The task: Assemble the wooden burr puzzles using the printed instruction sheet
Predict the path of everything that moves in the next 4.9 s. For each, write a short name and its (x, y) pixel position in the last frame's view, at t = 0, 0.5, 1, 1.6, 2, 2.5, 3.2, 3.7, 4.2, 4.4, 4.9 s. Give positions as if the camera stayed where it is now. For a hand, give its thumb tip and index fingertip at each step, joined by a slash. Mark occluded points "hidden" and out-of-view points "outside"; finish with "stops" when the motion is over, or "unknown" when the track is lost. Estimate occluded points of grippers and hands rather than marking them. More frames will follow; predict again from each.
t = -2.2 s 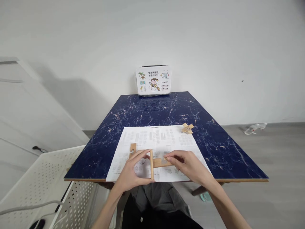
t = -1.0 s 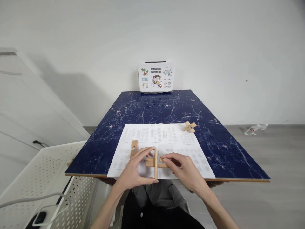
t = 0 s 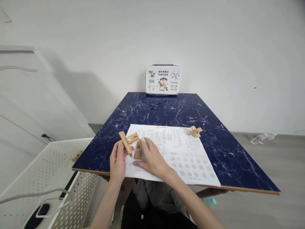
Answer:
flat wooden puzzle slat with slot: (125, 142) (137, 148) (159, 158) (162, 158) (162, 158) (163, 157) (163, 156) (202, 143) (209, 139) (213, 138) (213, 138)
flat notched wooden puzzle slat: (131, 140) (140, 148) (158, 156) (159, 158) (159, 157) (160, 157) (161, 157) (203, 144) (211, 140) (215, 139) (215, 139)
flat wooden puzzle slat with side notch: (138, 150) (163, 143) (165, 153) (163, 158) (161, 160) (160, 160) (162, 161) (205, 145) (212, 142) (215, 141) (215, 141)
left hand: (122, 143)/(127, 143) (134, 148)/(136, 154) (154, 158)/(156, 159) (154, 160)/(157, 160) (153, 158)/(156, 160) (153, 157)/(155, 157) (151, 154)/(152, 155) stops
right hand: (135, 164)/(138, 142) (158, 148)/(165, 136) (160, 163)/(165, 142) (159, 172)/(159, 147) (156, 172)/(159, 149) (154, 172)/(158, 150) (160, 170)/(163, 149) (196, 148)/(204, 141) (205, 146)/(218, 139) (203, 152)/(205, 147) (183, 156)/(181, 158)

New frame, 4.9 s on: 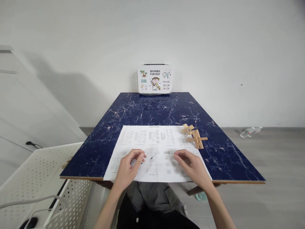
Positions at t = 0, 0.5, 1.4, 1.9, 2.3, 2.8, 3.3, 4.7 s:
small notched wooden puzzle block: (188, 129) (188, 129) (188, 129) (188, 129) (188, 129) (188, 129) (181, 129) (149, 161)
small wooden puzzle block with marking: (189, 129) (189, 129) (189, 129) (189, 129) (189, 129) (188, 129) (182, 129) (152, 160)
small notched wooden puzzle block: (187, 130) (187, 130) (187, 130) (187, 130) (187, 130) (187, 129) (181, 129) (149, 162)
left hand: (143, 155)/(144, 155) (141, 154)/(143, 156) (135, 151)/(136, 151) (135, 152)/(136, 153) (135, 151)/(136, 153) (135, 152)/(136, 154) (135, 152)/(136, 154) (154, 171)/(151, 152)
right hand: (176, 156)/(174, 157) (178, 156)/(176, 157) (180, 155)/(178, 155) (179, 153)/(178, 150) (175, 138)/(180, 129) (179, 134)/(189, 125) (179, 137)/(181, 131) (157, 162)/(154, 159)

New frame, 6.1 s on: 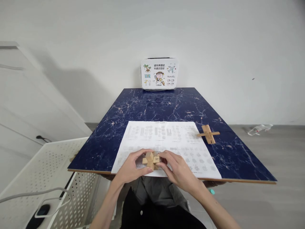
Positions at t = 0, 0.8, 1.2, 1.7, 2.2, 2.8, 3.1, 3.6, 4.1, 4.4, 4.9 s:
small notched wooden puzzle block: (151, 160) (150, 159) (148, 162) (148, 160) (149, 164) (163, 145) (168, 147) stops
small wooden puzzle block with marking: (154, 160) (154, 158) (151, 163) (151, 164) (149, 167) (140, 157) (151, 156) (155, 153) (173, 149) (170, 148) (165, 146)
small notched wooden puzzle block: (150, 162) (149, 161) (147, 163) (146, 163) (143, 166) (144, 154) (146, 153) (148, 152) (148, 149) (151, 150) (152, 147)
left hand: (152, 169)/(154, 152) (152, 167)/(153, 151) (149, 166)/(152, 155) (149, 165)/(153, 153) (139, 169)/(148, 146) (130, 159)/(144, 143) (147, 162)/(146, 143) (150, 160)/(147, 144) (152, 155)/(146, 141) (153, 156)/(149, 142) (159, 151)/(155, 137)
right hand: (158, 163)/(155, 160) (157, 161)/(154, 159) (155, 167)/(148, 160) (155, 170)/(149, 159) (147, 178)/(141, 154) (155, 158)/(160, 136) (165, 153)/(167, 139) (154, 155)/(153, 155) (180, 143)/(177, 144) (173, 142)/(170, 141) (175, 152)/(171, 147)

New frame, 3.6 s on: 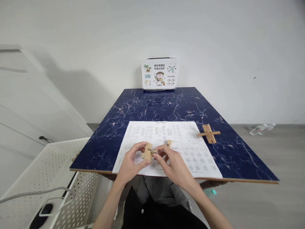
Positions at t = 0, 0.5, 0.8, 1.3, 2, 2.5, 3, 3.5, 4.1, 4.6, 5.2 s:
small notched wooden puzzle block: (169, 144) (169, 144) (169, 144) (169, 144) (139, 132) (130, 131) stops
small wooden puzzle block with marking: (155, 153) (173, 149) (170, 148) (165, 146) (141, 132) (133, 129) stops
small notched wooden puzzle block: (148, 152) (149, 149) (151, 150) (152, 147) (136, 134) (128, 132) stops
left hand: (150, 160)/(147, 144) (152, 155)/(146, 141) (153, 156)/(149, 142) (159, 151)/(156, 137) (146, 136)/(140, 131) (140, 142)/(134, 133) (146, 150)/(139, 158) (144, 150)/(138, 158) (141, 150)/(135, 158) stops
right hand: (154, 155)/(153, 155) (180, 143)/(177, 144) (173, 142)/(170, 141) (175, 151)/(171, 147) (177, 152)/(173, 149) (177, 152)/(173, 149) (177, 151)/(173, 150) (177, 152)/(173, 150) (177, 152)/(173, 152) (177, 152)/(173, 152) (197, 142)/(205, 136)

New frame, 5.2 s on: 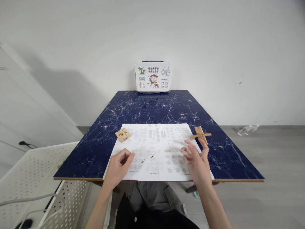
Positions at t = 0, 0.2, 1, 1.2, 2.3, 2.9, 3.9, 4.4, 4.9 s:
flat wooden puzzle slat with slot: (201, 134) (201, 134) (186, 136) (169, 149) (159, 157) (158, 157) (158, 160) stops
flat notched wooden puzzle slat: (202, 135) (201, 136) (186, 138) (168, 150) (160, 161) (158, 160) (158, 161) (158, 160) (157, 158)
flat wooden puzzle slat with side notch: (202, 136) (201, 137) (185, 136) (168, 148) (157, 160) (156, 159) (157, 163) (158, 164) (162, 165)
left hand: (134, 153)/(128, 162) (134, 154)/(128, 163) (135, 154)/(129, 164) (142, 160)/(138, 161) (165, 177)/(163, 147) (162, 176)/(161, 146) (161, 174)/(160, 146) (161, 172)/(160, 147) (161, 175)/(160, 147)
right hand: (190, 145)/(198, 138) (193, 144)/(204, 137) (188, 145)/(191, 152) (174, 151)/(182, 159) (167, 156)/(165, 156) (165, 153)/(165, 159) (167, 159)/(165, 161) (165, 168)/(161, 159) (172, 169)/(164, 160)

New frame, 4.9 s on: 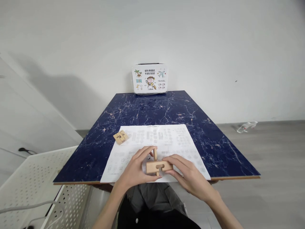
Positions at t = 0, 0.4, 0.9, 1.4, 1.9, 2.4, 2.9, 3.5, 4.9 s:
flat wooden puzzle slat with slot: (156, 162) (156, 161) (155, 165) (157, 174) (149, 183) (150, 186) (175, 147) hidden (137, 130)
flat notched wooden puzzle slat: (155, 159) (155, 160) (155, 163) (154, 163) (146, 169) (145, 160) (166, 162) hidden (127, 133)
flat wooden puzzle slat with side notch: (159, 167) (172, 151) (170, 153) (170, 153) (170, 153) (170, 153) (170, 153) (178, 151) (132, 131)
left hand: (159, 176)/(157, 148) (160, 174)/(156, 145) (160, 177)/(158, 146) (159, 177)/(158, 146) (146, 156)/(150, 158) (139, 147)/(141, 151) (160, 155)/(159, 156) (181, 157)/(182, 146) (118, 154)/(118, 158)
right hand: (169, 170)/(161, 161) (178, 155)/(175, 149) (164, 168)/(158, 166) (163, 176)/(157, 177) (159, 178)/(158, 183) (165, 183)/(160, 183) (184, 149)/(183, 149) (185, 151)/(182, 146) (183, 152)/(182, 151)

